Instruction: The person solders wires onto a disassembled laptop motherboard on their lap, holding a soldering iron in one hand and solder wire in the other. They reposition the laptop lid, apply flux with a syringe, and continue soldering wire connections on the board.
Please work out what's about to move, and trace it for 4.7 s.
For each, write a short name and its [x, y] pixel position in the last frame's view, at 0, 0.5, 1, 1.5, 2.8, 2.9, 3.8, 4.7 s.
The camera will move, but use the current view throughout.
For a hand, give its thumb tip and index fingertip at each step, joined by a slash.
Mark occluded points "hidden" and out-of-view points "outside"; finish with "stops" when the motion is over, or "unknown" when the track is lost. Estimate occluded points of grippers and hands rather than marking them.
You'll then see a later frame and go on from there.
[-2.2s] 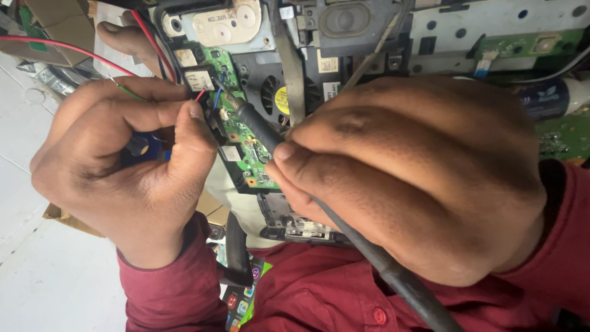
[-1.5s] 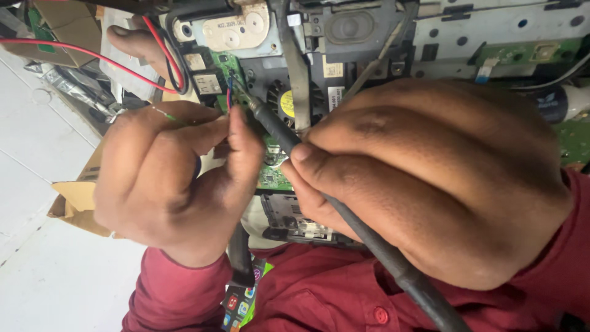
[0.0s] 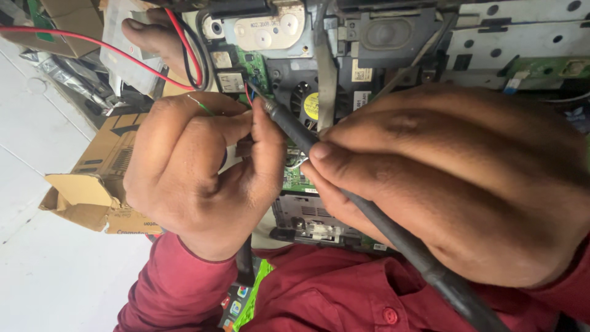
black soldering iron: [367, 208] [375, 208] [381, 207] [382, 206] [381, 208] [382, 209] [369, 205] [370, 203]
blue spool of solder wire: hidden hidden hidden hidden [193, 156] [190, 157] [189, 152] [173, 153]
multicolored wires with white connector: [247, 109] [249, 108] [248, 108] [249, 107] [233, 104] [234, 104] [234, 103] [211, 100]
left hand: [252, 101]/[241, 130] [256, 98]/[242, 131] [253, 99]/[243, 131] [256, 97]/[242, 130] [237, 100]/[221, 121] [235, 101]/[219, 120] [241, 109]/[226, 108] [216, 106]/[201, 114]
right hand: [338, 189]/[324, 144] [340, 195]/[323, 140] [342, 206]/[319, 141] [345, 196]/[326, 138] [335, 188]/[330, 141] [333, 194]/[329, 145] [334, 197]/[325, 147] [330, 200]/[323, 148]

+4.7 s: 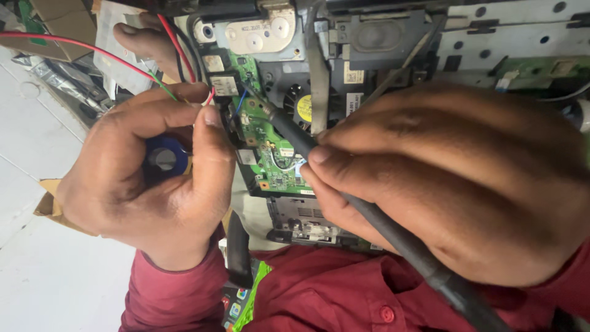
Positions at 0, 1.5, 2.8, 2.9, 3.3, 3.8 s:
black soldering iron: [363, 207] [357, 196] [373, 203] [374, 207] [391, 212] [397, 208]
blue spool of solder wire: [165, 159] [175, 151] [168, 148] [166, 147] [165, 145] [173, 146]
multicolored wires with white connector: [203, 104] [215, 103] [212, 95] [210, 94] [210, 98] [225, 97]
left hand: [208, 111]/[193, 118] [221, 107]/[207, 118] [215, 104]/[201, 109] [214, 101]/[199, 110] [210, 112]/[202, 110] [226, 103]/[210, 102]
right hand: [324, 204]/[316, 153] [323, 189]/[310, 134] [331, 190]/[325, 147] [331, 191]/[331, 150] [336, 195]/[355, 168] [341, 186]/[362, 159]

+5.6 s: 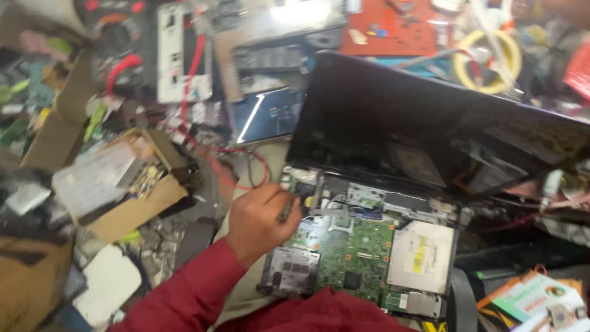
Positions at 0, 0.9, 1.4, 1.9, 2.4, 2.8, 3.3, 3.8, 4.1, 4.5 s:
black soldering iron: hidden hidden [430, 272] [414, 272] [389, 261] [391, 260] [381, 295] [392, 281] [381, 237] [353, 209]
blue spool of solder wire: hidden [262, 225] outside [296, 280] [317, 270] [320, 289] [311, 303] [286, 268] [271, 247] [272, 244]
left hand: [297, 202]/[291, 201] [262, 202]/[269, 181] outside [321, 288]/[311, 273] [334, 278]/[327, 271] [344, 292]/[336, 282] [344, 308]/[344, 295] [334, 289]/[333, 282] [287, 224]/[285, 221] [284, 210]/[282, 207]

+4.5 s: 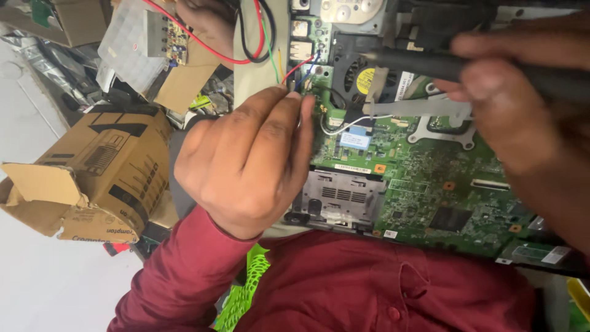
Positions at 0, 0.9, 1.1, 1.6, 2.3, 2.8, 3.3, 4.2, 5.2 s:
black soldering iron: [493, 74] [482, 55] [482, 54] [480, 53] [477, 53] [475, 52] [477, 50] [466, 67] [471, 67]
blue spool of solder wire: [272, 181] [289, 151] [289, 151] [290, 150] [290, 149] [290, 148] [288, 150] [280, 153] [280, 153]
left hand: [302, 96]/[291, 94] [290, 111]/[291, 101] [287, 115]/[292, 99] [290, 109]/[291, 98] [287, 112]/[290, 95] [288, 110]/[291, 94] [283, 117]/[289, 96] [276, 120]/[282, 105] [281, 112]/[282, 104]
right hand: [441, 58]/[443, 25] [424, 63]/[415, 48] [418, 57]/[410, 46] [421, 53]/[408, 31] [423, 63]/[418, 45] [424, 60]/[421, 43] [418, 59]/[415, 37] [401, 83]/[393, 57] [398, 70]/[395, 50]

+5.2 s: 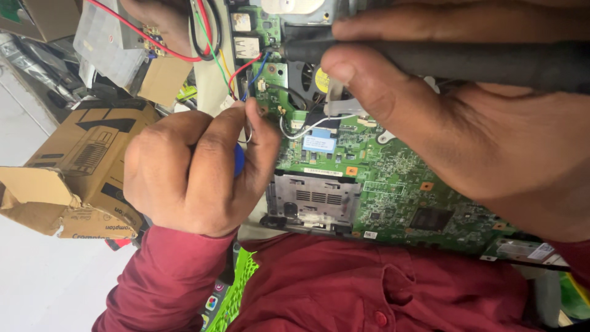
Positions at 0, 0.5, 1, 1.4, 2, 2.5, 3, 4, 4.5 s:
black soldering iron: [431, 60] [430, 62] [433, 63] [432, 71] [430, 79] [433, 82] [435, 74] [439, 88] [455, 83]
left hand: [237, 114]/[234, 107] [239, 110]/[233, 106] [234, 120]/[233, 111] [232, 122]/[232, 105] [232, 121]/[233, 104] [232, 119]/[236, 102] [232, 117]/[231, 109] [235, 100]/[235, 105] [234, 103]/[236, 106]
right hand: [349, 67]/[345, 42] [346, 77]/[346, 42] [351, 83]/[353, 48] [339, 83]/[342, 48] [334, 93]/[343, 44] [338, 94]/[349, 49] [339, 89]/[346, 47] [324, 102]/[341, 54] [343, 93]/[354, 48]

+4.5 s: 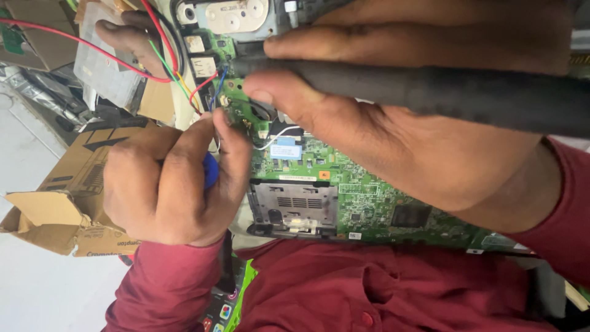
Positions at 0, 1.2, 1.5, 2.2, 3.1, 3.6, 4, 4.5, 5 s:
black soldering iron: [392, 85] [412, 46] [410, 44] [398, 48] [392, 48] [381, 56] [379, 50] [388, 51] [397, 43]
blue spool of solder wire: [209, 171] [221, 161] [223, 162] [218, 169] [217, 170] [216, 170] [216, 170] [212, 170] [211, 173]
left hand: [205, 117]/[204, 120] [217, 100]/[210, 107] [218, 100]/[211, 108] [215, 108]/[209, 119] [214, 114]/[208, 120] [215, 111]/[209, 122] [214, 110]/[209, 120] [206, 114]/[205, 124] [208, 117]/[206, 128]
right hand: [288, 103]/[292, 60] [328, 78]/[312, 54] [328, 71]/[317, 47] [310, 74]/[301, 46] [314, 81]/[301, 58] [298, 91]/[301, 58] [310, 105]/[291, 62] [293, 88]/[291, 54] [306, 78]/[302, 58]

